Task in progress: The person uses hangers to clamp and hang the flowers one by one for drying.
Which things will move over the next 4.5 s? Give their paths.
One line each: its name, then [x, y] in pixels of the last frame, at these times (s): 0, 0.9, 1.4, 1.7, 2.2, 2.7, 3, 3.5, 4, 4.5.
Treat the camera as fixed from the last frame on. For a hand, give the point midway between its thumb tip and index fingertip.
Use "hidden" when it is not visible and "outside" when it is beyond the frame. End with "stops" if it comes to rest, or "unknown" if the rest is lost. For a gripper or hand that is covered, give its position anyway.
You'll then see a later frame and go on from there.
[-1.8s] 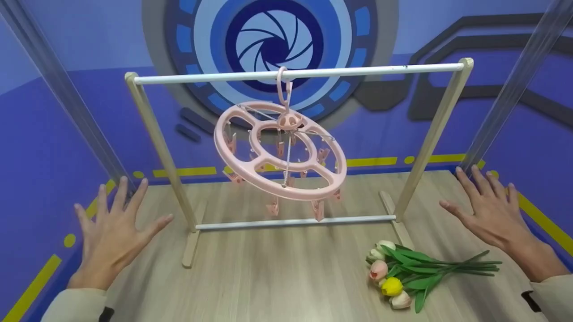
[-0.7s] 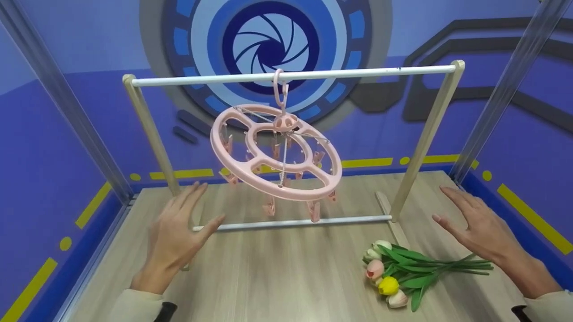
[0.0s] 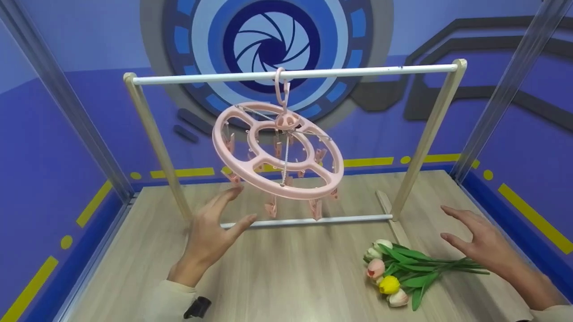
pale pink tulip: [428, 280] [428, 280] [428, 280] [428, 280] [427, 277] [434, 268] [421, 255] [401, 240] [379, 236] [363, 237]
left hand: [253, 205] [272, 201] [275, 208] [274, 211] [273, 212] [272, 212] [271, 211] [272, 210] [275, 211] [285, 212]
right hand: [441, 224] [450, 253] [453, 265] [451, 269] [452, 268] [459, 260] [451, 254] [427, 243] [405, 237] [388, 237]

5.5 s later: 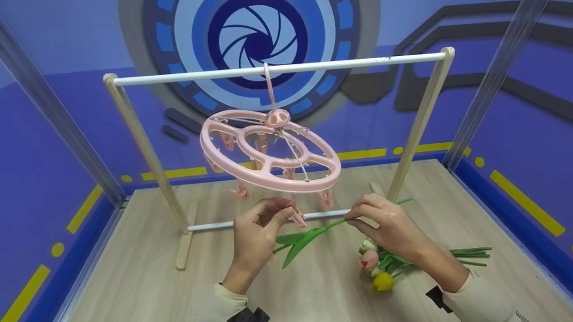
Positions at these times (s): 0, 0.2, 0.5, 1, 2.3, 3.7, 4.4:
pale pink tulip: [322, 230] [319, 228] [315, 226] [312, 224] [312, 224] [319, 220] [328, 217]
left hand: [295, 211] [299, 211] [302, 211] [305, 211] [304, 211] [259, 200] [278, 199]
right hand: [350, 226] [344, 225] [338, 224] [333, 224] [330, 225] [348, 221] [357, 218]

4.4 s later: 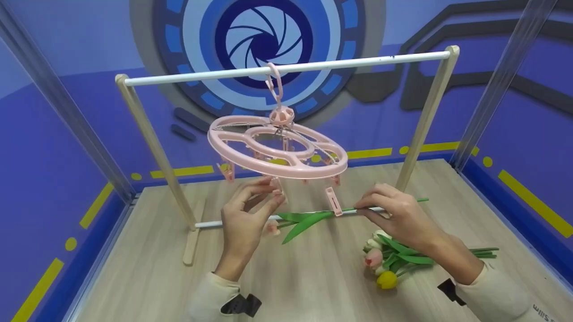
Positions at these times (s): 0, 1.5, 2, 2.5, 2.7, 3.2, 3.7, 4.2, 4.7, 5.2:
pink round clip hanger: [278, 147] [266, 148] [275, 148] [268, 148] stops
pale pink tulip: [331, 214] [325, 198] stops
white tulip: [414, 247] [414, 247] [414, 247] [414, 247] [414, 247] [414, 247] [414, 247] [418, 244] [421, 241] [426, 227]
left hand: [283, 196] [291, 206] [295, 209] [294, 210] [293, 211] [290, 210] stops
right hand: [361, 216] [365, 213] [387, 218] [407, 220] [412, 223] [422, 234] [429, 243] [435, 252] [439, 249] [435, 235]

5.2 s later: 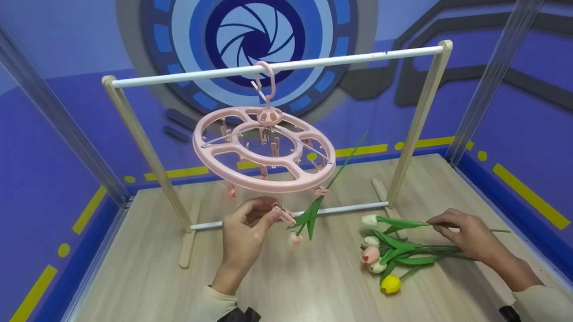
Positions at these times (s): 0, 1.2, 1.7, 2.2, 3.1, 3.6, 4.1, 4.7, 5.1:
white tulip: [423, 224] [382, 231] [360, 233] [335, 226] [305, 222] stops
left hand: [282, 210] [288, 209] [291, 209] [294, 209] stops
right hand: [432, 230] [399, 234] [378, 231] [351, 224] [323, 220] [319, 219] stops

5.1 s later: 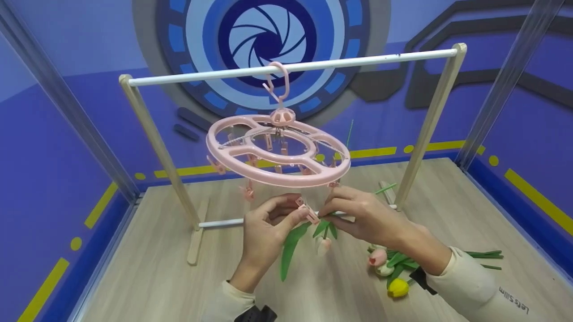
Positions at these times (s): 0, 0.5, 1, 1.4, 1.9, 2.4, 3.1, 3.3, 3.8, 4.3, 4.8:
white tulip: [312, 221] [315, 220] [321, 217] [326, 216] [326, 216] [326, 211] [330, 204] stops
left hand: [306, 207] [287, 201] [251, 193] [258, 192] [266, 194] [271, 198] [277, 198] [280, 201] stops
right hand: [325, 223] [330, 219] [338, 216] [342, 214] [342, 214] [341, 211] [344, 215] [352, 218] [386, 218] [410, 223] [427, 232]

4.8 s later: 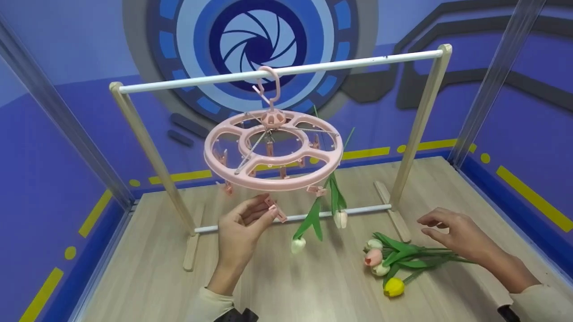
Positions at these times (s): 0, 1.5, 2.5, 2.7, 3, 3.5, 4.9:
white tulip: [416, 250] [419, 249] [406, 222] [397, 223] [386, 227] [369, 230] [315, 226]
left hand: [276, 207] [276, 208] [279, 208] [280, 207] [280, 207] [282, 207] [296, 209]
right hand: [421, 231] [437, 252] [423, 228] [414, 228] [403, 230] [385, 230] [333, 222]

